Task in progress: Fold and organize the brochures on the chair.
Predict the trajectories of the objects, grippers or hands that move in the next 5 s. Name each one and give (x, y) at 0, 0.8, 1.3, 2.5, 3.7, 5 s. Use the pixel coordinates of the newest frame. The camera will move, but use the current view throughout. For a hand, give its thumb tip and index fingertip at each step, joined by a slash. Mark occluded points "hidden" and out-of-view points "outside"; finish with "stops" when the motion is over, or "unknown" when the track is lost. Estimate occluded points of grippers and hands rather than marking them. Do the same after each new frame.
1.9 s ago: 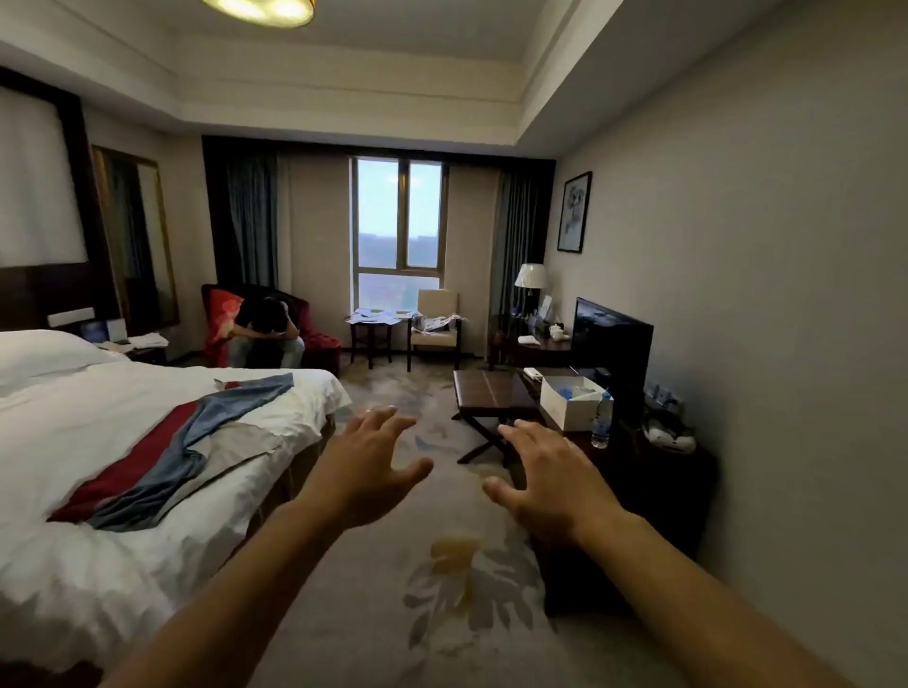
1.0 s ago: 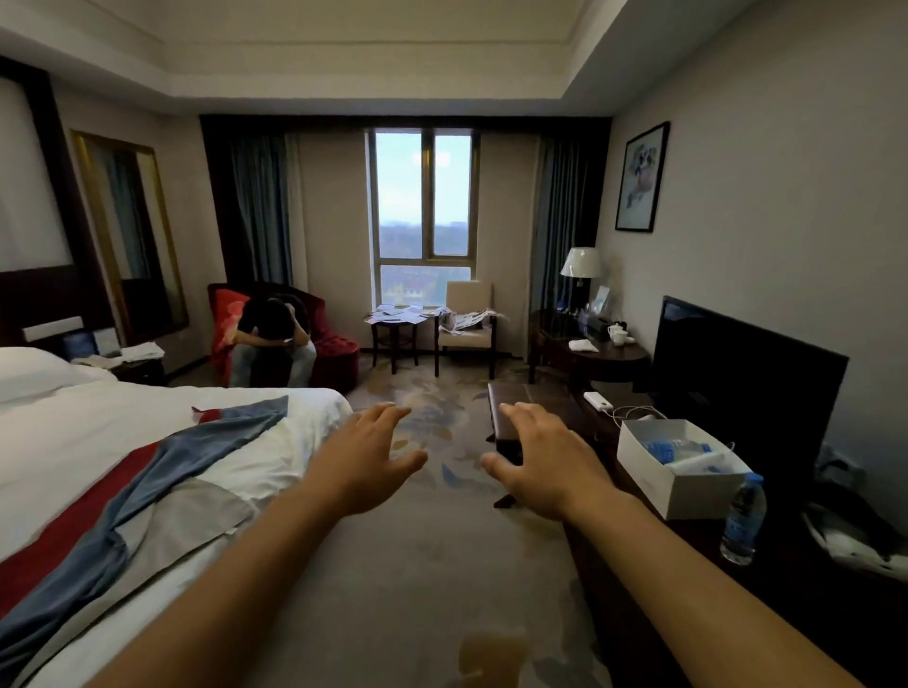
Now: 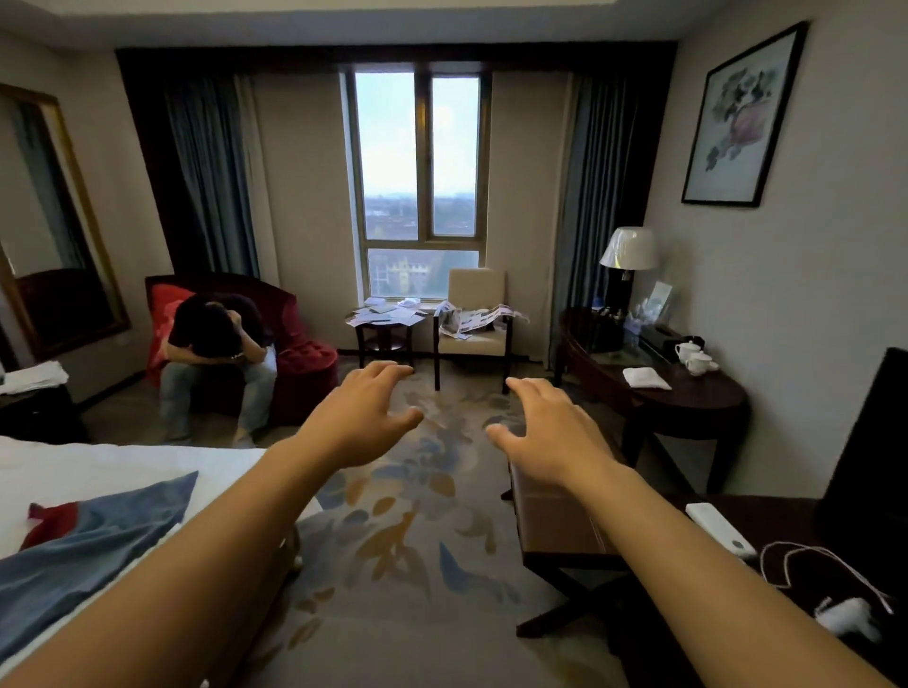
pale pink fold-out brochure with blue cover: (480, 318) (480, 318) (480, 318) (480, 318) (483, 316) (476, 297)
left hand: (422, 403)/(410, 360) (426, 295)/(421, 280) (436, 269)/(433, 259) (454, 252)/(453, 248) (460, 314)/(455, 317) (469, 289)/(472, 295)
right hand: (484, 418)/(507, 371) (453, 297)/(465, 280) (456, 274)/(465, 263) (469, 256)/(474, 251) (484, 309)/(486, 309) (479, 286)/(478, 286)

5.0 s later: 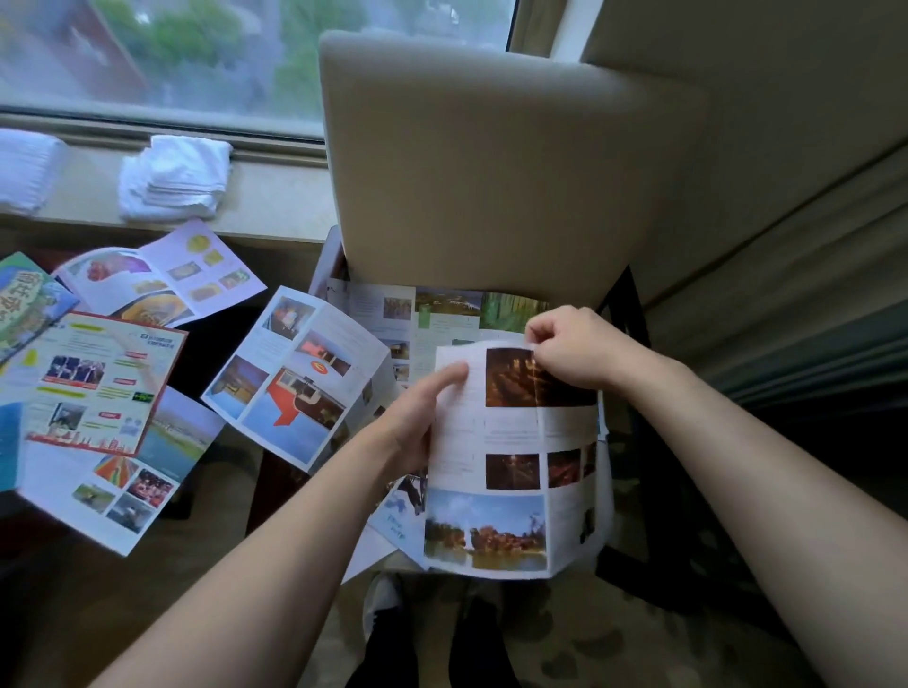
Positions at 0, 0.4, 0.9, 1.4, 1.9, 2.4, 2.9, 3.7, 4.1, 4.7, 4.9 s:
pale pink fold-out brochure with blue cover: (511, 457) (510, 449) (506, 474) (461, 413) (496, 440) (444, 435) (429, 445) (478, 434) (493, 458) (548, 513) (550, 520)
left hand: (466, 368)/(481, 391) (458, 332)/(487, 380) (440, 371)/(448, 380) (420, 358)/(429, 344) (464, 374)/(464, 369) (406, 369)/(419, 363) (392, 367)/(405, 355) (447, 398)/(463, 368) (491, 411)/(496, 401) (553, 487)/(527, 469) (542, 511)/(521, 461)
right hand: (542, 356)/(533, 368) (495, 379)/(490, 371) (527, 371)/(534, 375) (524, 374)/(519, 355) (492, 371)/(494, 359) (537, 430)/(538, 364) (529, 417)/(516, 369) (486, 363)/(497, 342) (495, 403)/(504, 387) (560, 496)/(587, 439) (562, 498)/(582, 451)

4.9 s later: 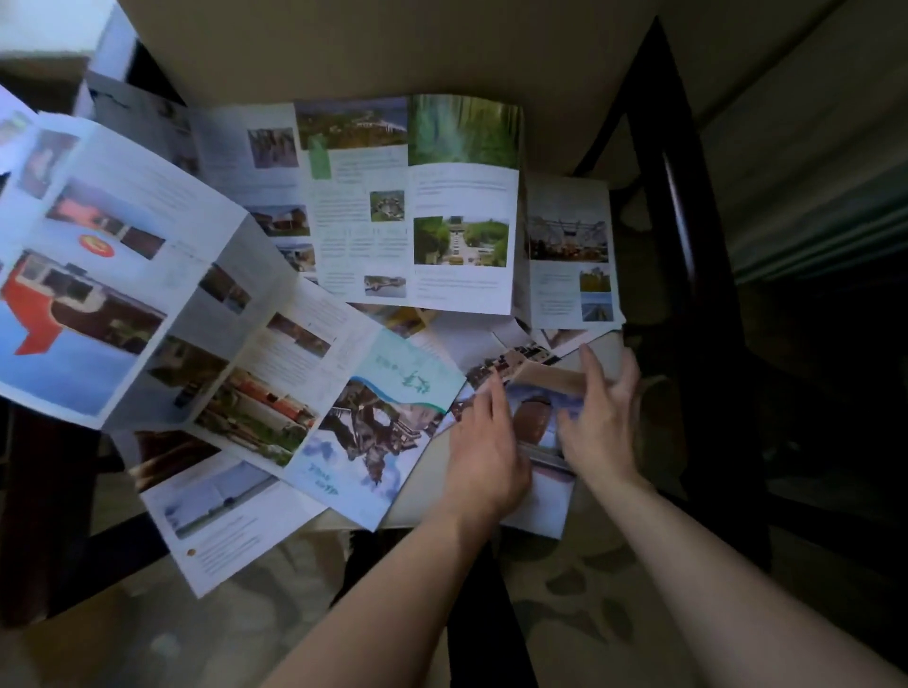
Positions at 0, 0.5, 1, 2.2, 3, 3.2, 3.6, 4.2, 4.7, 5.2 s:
pale pink fold-out brochure with blue cover: (539, 451) (558, 451) (547, 467) (547, 467) (547, 467) (547, 467) (547, 467) (547, 467) (547, 467) hidden
teal brochure with statue cover: (220, 326) (220, 326) (247, 338) (349, 93) (319, 210) (308, 215) (326, 241) (236, 177) (391, 275) (576, 476)
left hand: (527, 440)/(494, 372) (511, 465)/(521, 421) (373, 471)/(343, 392) unknown
right hand: (558, 417)/(585, 350) (539, 447)/(552, 404) (388, 449)/(423, 410) outside (266, 94)/(250, 21) (268, 84)/(243, 14) (305, 188)/(310, 134) outside (484, 331)/(472, 264) (556, 539)/(608, 487)

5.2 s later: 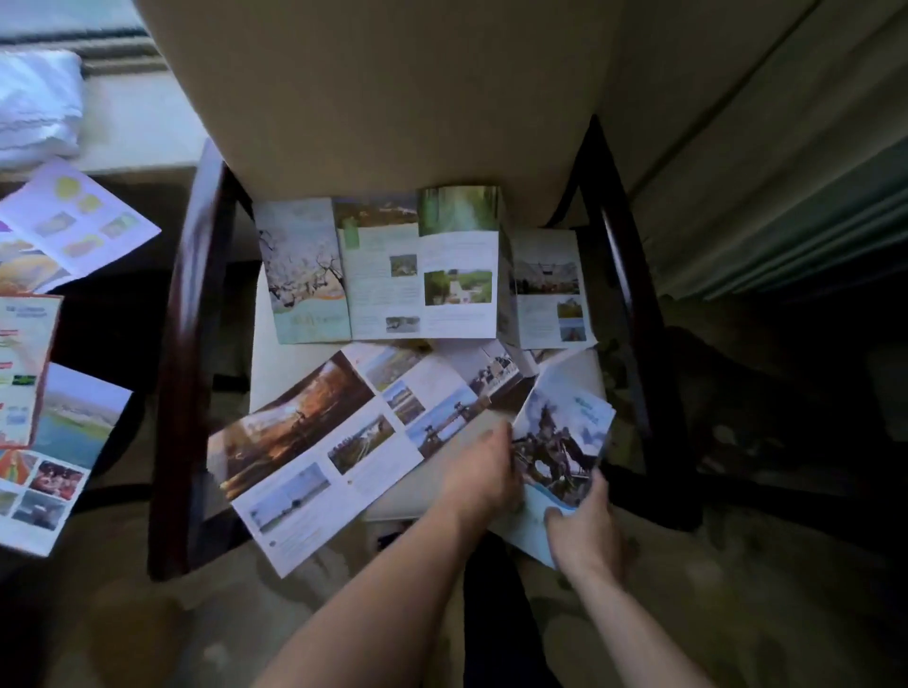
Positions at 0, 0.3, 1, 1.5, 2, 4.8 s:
teal brochure with statue cover: (556, 457) (555, 446) (538, 460) stops
brochure with blossom cover and forest photos: (418, 270) (418, 270) (427, 283) (433, 298) (484, 213) (536, 231)
left hand: (518, 462)/(510, 443) (520, 465)/(509, 429) (375, 370)/(368, 357) (355, 325)/(333, 320) (362, 292)/(385, 301) (381, 307)/(414, 310)
right hand: (547, 510)/(587, 469) (546, 494)/(588, 459) (457, 281)/(495, 260) (450, 240)/(438, 202) (489, 132)/(470, 57) (633, 131)/(559, 56)

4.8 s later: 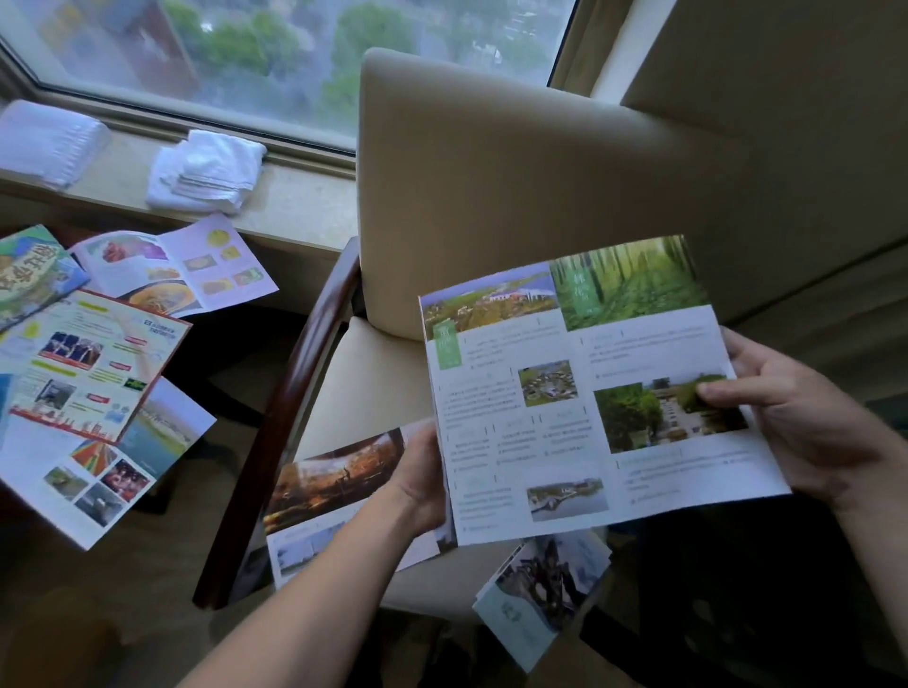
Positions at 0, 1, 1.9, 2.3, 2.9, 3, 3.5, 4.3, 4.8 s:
brochure with blossom cover and forest photos: (589, 394) (556, 427) (481, 426) (490, 453) (558, 593) (551, 587) (536, 577) (583, 608) (583, 608)
pink brochure with red cover picture: (340, 496) (340, 496) (340, 496) (340, 496) (340, 496) (340, 496) (438, 483) (459, 446) (559, 247)
left hand: (473, 431)/(499, 441) (422, 444)/(426, 443) (459, 439)/(460, 420) (463, 449)/(471, 426) (508, 572)/(508, 539) (470, 552)/(467, 520) (343, 504)/(285, 479) (432, 431)/(430, 428) (509, 227)/(523, 260)
right hand: (697, 398)/(657, 334) (656, 432)/(635, 385) (529, 414)/(540, 397) (516, 462)/(536, 421) (573, 623)/(584, 605) (567, 618)/(577, 602) (544, 554)/(595, 547) (515, 448)/(504, 431) (504, 274)/(513, 250)

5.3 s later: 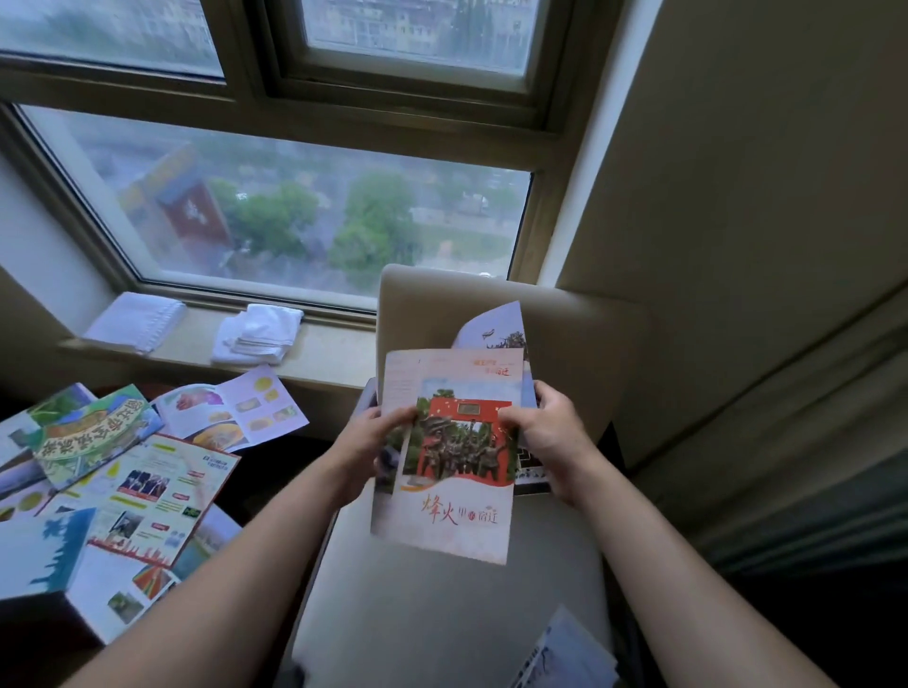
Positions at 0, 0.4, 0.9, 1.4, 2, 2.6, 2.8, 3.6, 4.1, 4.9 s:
pink brochure with red cover picture: (454, 451) (461, 462) (460, 468) (453, 472) (463, 461) (461, 462) (449, 462) (454, 476) (471, 468) (557, 684)
left hand: (421, 410)/(416, 410) (438, 429)/(450, 430) (387, 425)/(384, 382) (346, 431)/(346, 406) (463, 431)/(445, 398) (444, 425)/(456, 420) (434, 421)/(447, 415) (431, 434)/(436, 410) (465, 453)/(489, 453) outside/(520, 678)
right hand: (497, 414)/(497, 394) (483, 418)/(493, 412) (542, 449)/(529, 427) (558, 437)/(541, 399) (486, 438)/(475, 427) (465, 472)/(466, 412) (508, 473)/(531, 413) (491, 479)/(484, 448) (463, 466)/(470, 436) outside

